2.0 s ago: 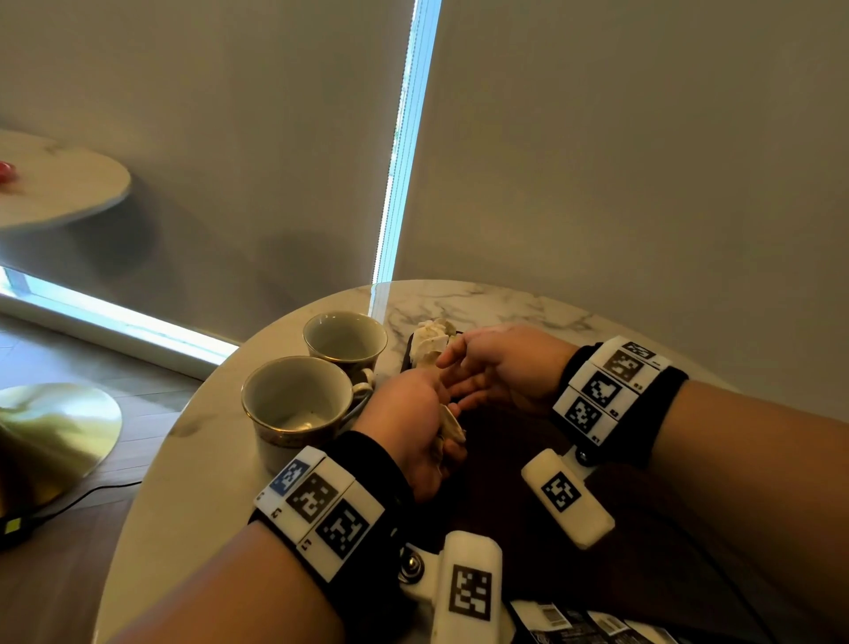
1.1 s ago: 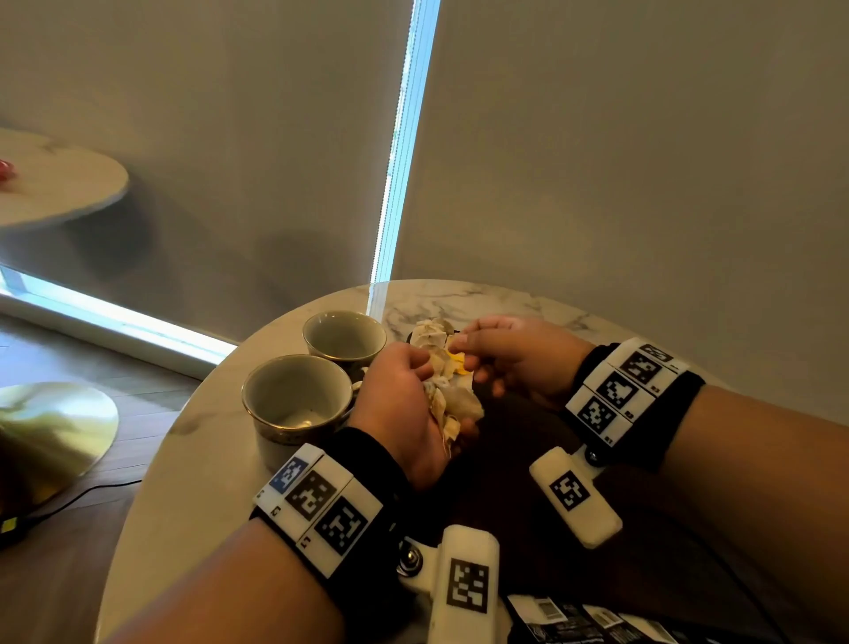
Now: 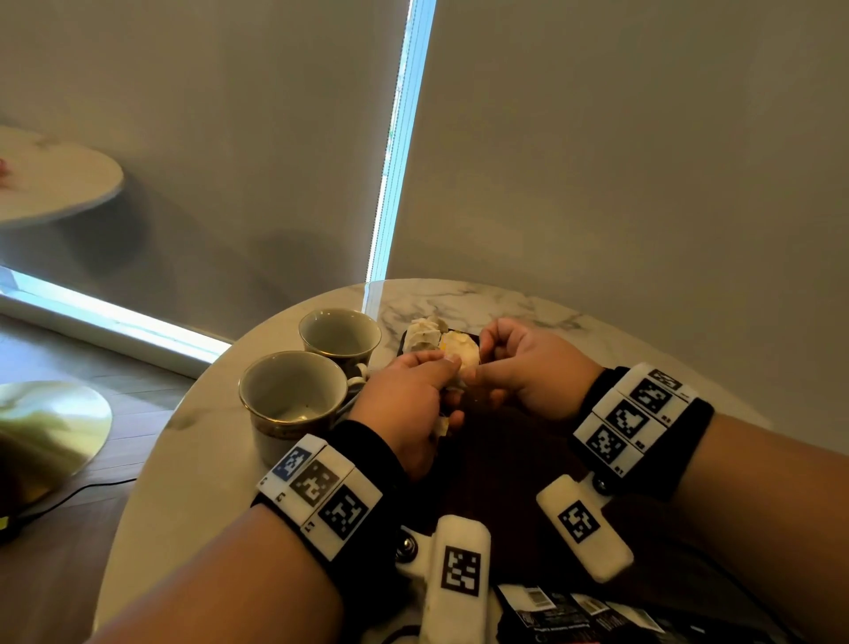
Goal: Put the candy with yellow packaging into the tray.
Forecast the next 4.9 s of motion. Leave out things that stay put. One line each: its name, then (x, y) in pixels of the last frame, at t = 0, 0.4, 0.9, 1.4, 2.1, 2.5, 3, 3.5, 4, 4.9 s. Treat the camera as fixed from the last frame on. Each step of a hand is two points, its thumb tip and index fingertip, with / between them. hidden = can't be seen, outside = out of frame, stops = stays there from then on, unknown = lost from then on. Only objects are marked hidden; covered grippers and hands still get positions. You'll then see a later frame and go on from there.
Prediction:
beige tea bag: (459, 352) (437, 363) (413, 363) (418, 358) stops
beige tea bag: (442, 426) (439, 449) (439, 453) (436, 453) (455, 434) (461, 415) (483, 367) (466, 370) (459, 366) (419, 372)
left hand: (456, 361)/(455, 359) (441, 408)/(457, 405) (445, 416)/(458, 421) (445, 419)/(459, 416) (427, 335)/(478, 381) (423, 317)/(470, 349) (464, 359)/(468, 358) (465, 370)/(462, 363) (449, 431)/(458, 417) (447, 422)/(457, 405)
right hand: (465, 380)/(478, 355) (459, 384)/(449, 372) (425, 379)/(413, 373) (476, 401)/(421, 398) (469, 362)/(457, 357) (466, 442)/(454, 401) (489, 363)/(492, 356) (484, 387)/(499, 361) (481, 391)/(456, 358) (470, 354)/(432, 363)

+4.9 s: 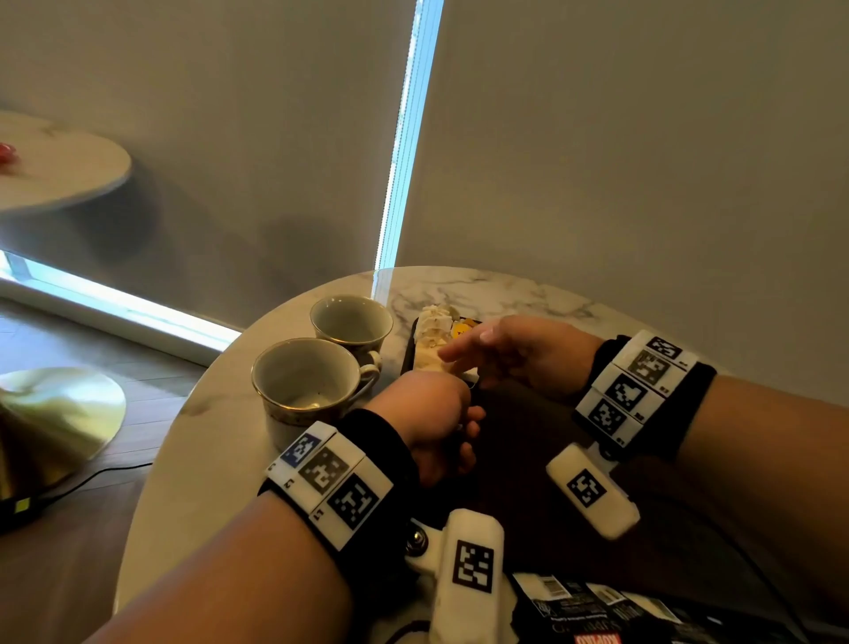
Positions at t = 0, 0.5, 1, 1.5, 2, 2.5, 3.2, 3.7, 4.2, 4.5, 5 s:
beige tea bag: hidden hidden (463, 384) (478, 367) (483, 356) (482, 351) (457, 362) (433, 353) (429, 363) stops
left hand: (460, 410)/(469, 394) (460, 404)/(480, 387) (447, 310)/(493, 355) (476, 363)/(492, 357) (479, 362)/(478, 350) (470, 358)/(470, 347) (462, 404)/(475, 403) (462, 402)/(474, 390) (460, 410)/(473, 388) (471, 393)/(488, 372) (473, 391)/(476, 391)
right hand: (484, 341)/(445, 351) (461, 331)/(428, 372) (465, 417)/(470, 396) (491, 367)/(489, 360) (482, 365)/(479, 343) (491, 357)/(494, 346) (470, 357)/(465, 351) (450, 350)/(444, 346) (486, 386)/(438, 394) (462, 390)/(441, 400) (491, 337)/(463, 323)

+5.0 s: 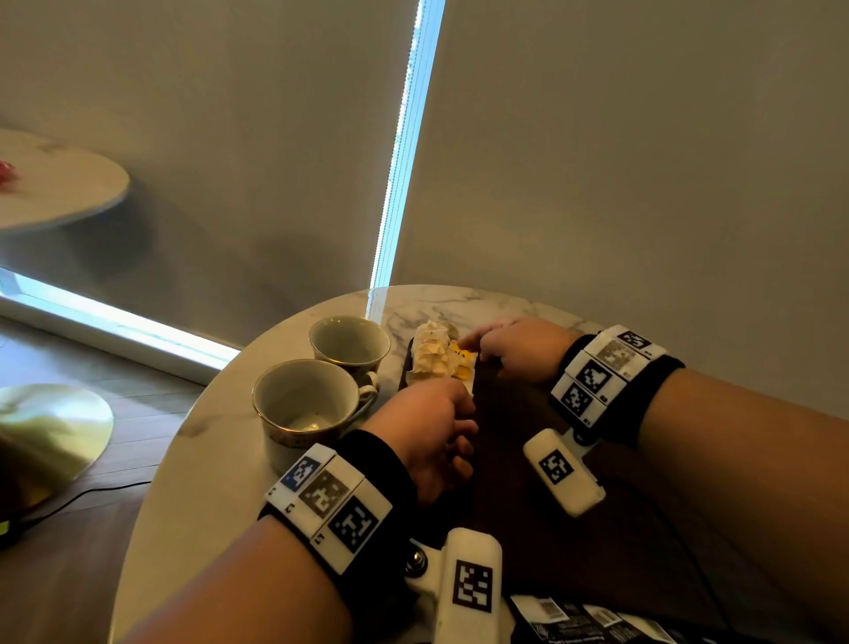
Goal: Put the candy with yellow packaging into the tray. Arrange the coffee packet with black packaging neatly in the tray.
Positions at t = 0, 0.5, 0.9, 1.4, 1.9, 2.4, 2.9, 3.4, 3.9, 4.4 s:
bunch of black coffee packets: hidden hidden hidden outside outside outside outside outside (819, 556) (645, 503)
left hand: (470, 411)/(472, 412) (466, 411)/(472, 406) (471, 398)/(477, 401) (521, 365)/(520, 367) (658, 444)/(683, 463) (615, 448)/(634, 467) (632, 464)/(654, 489) (641, 468)/(665, 496) (678, 467)/(692, 487) (689, 446)/(734, 481)
right hand: (486, 357)/(458, 343) (484, 391)/(463, 395) (561, 385)/(547, 386) outside/(835, 542) outside/(787, 639) outside outside outside outside outside/(709, 486)

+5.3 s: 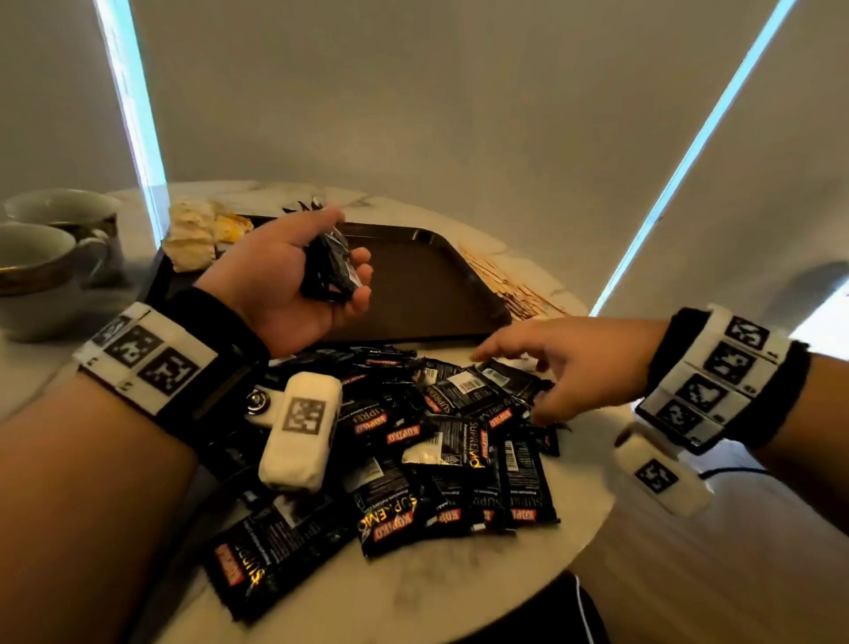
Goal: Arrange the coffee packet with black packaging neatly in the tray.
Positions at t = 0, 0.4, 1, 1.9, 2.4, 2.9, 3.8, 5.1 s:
bunch of black coffee packets: (329, 263) (320, 262) (326, 267) (352, 299) (361, 289) (353, 263) (340, 256) (326, 267)
few black coffee packets: (464, 392) (464, 397) (469, 353) (415, 268) (405, 268) (407, 276) (387, 217) hidden
black Kopiko coffee packet: (525, 482) (525, 482) (525, 482) (525, 482) (525, 482) (525, 482) (525, 482) (515, 457)
left hand: (337, 213)/(354, 224) (330, 213)/(345, 223) (334, 215)/(349, 227) (378, 251)/(388, 240) (372, 260)/(375, 227) (340, 232)/(342, 205) (359, 248)/(355, 198) (325, 235)/(342, 214)
right hand: (530, 417)/(469, 361) (500, 425)/(440, 376) (507, 335)/(467, 335) (452, 262)/(404, 245) (420, 270)/(387, 223) (441, 264)/(418, 261) (397, 235)/(379, 233) (518, 499)/(472, 395)

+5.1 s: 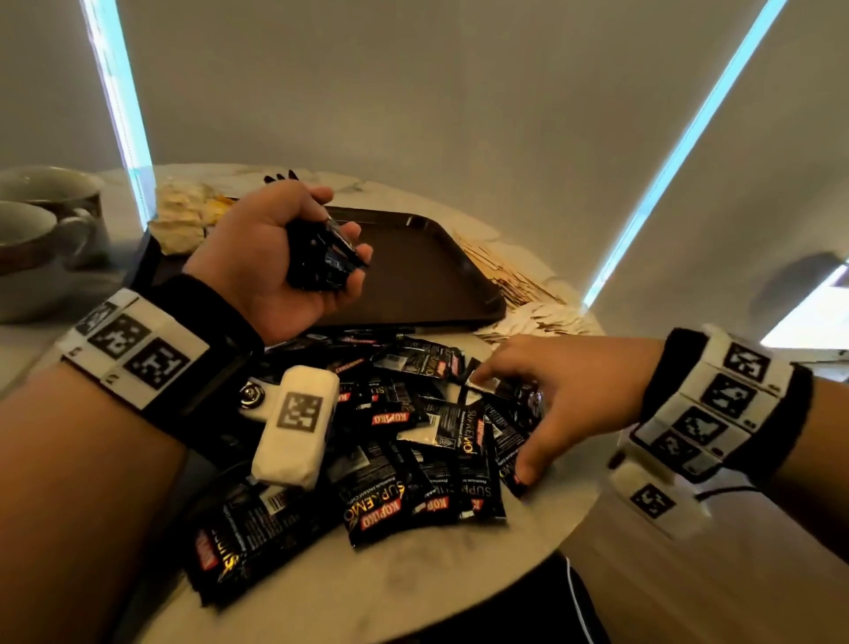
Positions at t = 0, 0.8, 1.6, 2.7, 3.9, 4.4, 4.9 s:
bunch of black coffee packets: (320, 250) (325, 256) (343, 255) (325, 253) (318, 247) (319, 251) (349, 260)
black Kopiko coffee packet: (511, 438) (496, 343) hidden hidden hidden hidden hidden
black Kopiko coffee packet: hidden (500, 393) hidden (501, 399) (452, 364) (483, 305) (371, 208)
left hand: (318, 215)/(336, 194) (329, 225)/(346, 196) (354, 205)/(391, 221) (336, 198)/(346, 198) (331, 195)/(341, 201) (332, 198)/(343, 205) (372, 222)/(397, 236)
right hand: (513, 479)/(467, 379) (506, 350)/(474, 342) (355, 310)/(362, 223) (480, 417)/(482, 377) (444, 375)/(437, 336) (483, 311)/(481, 303) (380, 245)/(393, 236)

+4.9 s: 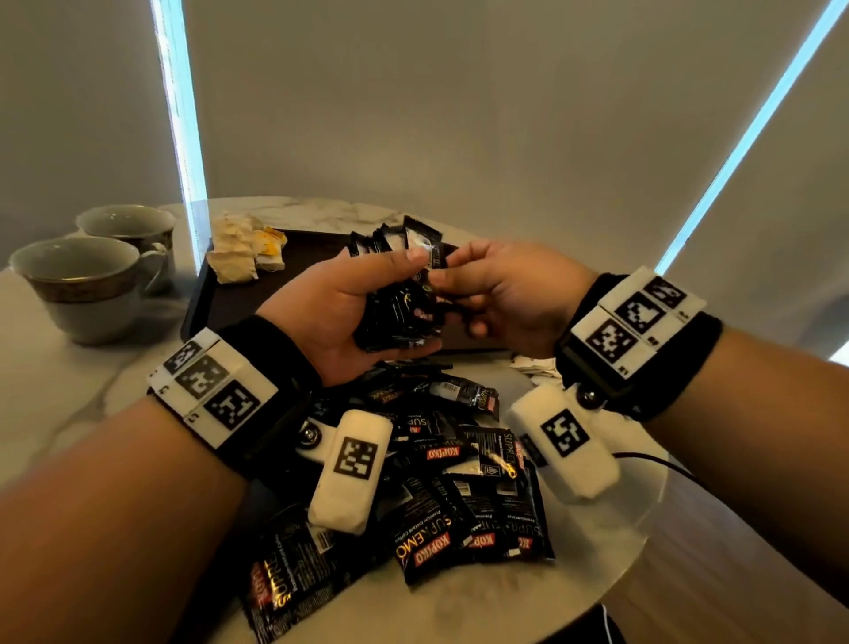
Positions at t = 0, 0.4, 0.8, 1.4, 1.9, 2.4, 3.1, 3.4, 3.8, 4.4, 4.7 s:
bunch of black coffee packets: (399, 295) (364, 270) (365, 277) (363, 279) (367, 278) (381, 275) (396, 298) (398, 302) (373, 283) (369, 280) (365, 280)
few black coffee packets: (501, 502) (501, 502) (492, 488) (505, 398) (530, 262) (416, 226) hidden hidden hidden hidden hidden
left hand: (425, 261)/(444, 272) (374, 237)/(383, 248) (372, 239)/(380, 249) (369, 238)/(378, 247) (378, 226)/(385, 249) (384, 215)/(427, 235) (412, 240)/(445, 258) (413, 249)/(447, 262) (394, 248)/(417, 253) (384, 244)/(397, 256) (377, 242)/(391, 256)
right hand: (429, 281)/(441, 273) (473, 454)/(462, 372) (519, 528)/(476, 446) (538, 401)/(524, 392) (549, 289)/(563, 271) (419, 269)/(428, 263) (365, 235)/(391, 254) (377, 365)/(394, 256) (415, 264)/(442, 219) (445, 425)/(415, 367) (447, 420)/(421, 378)

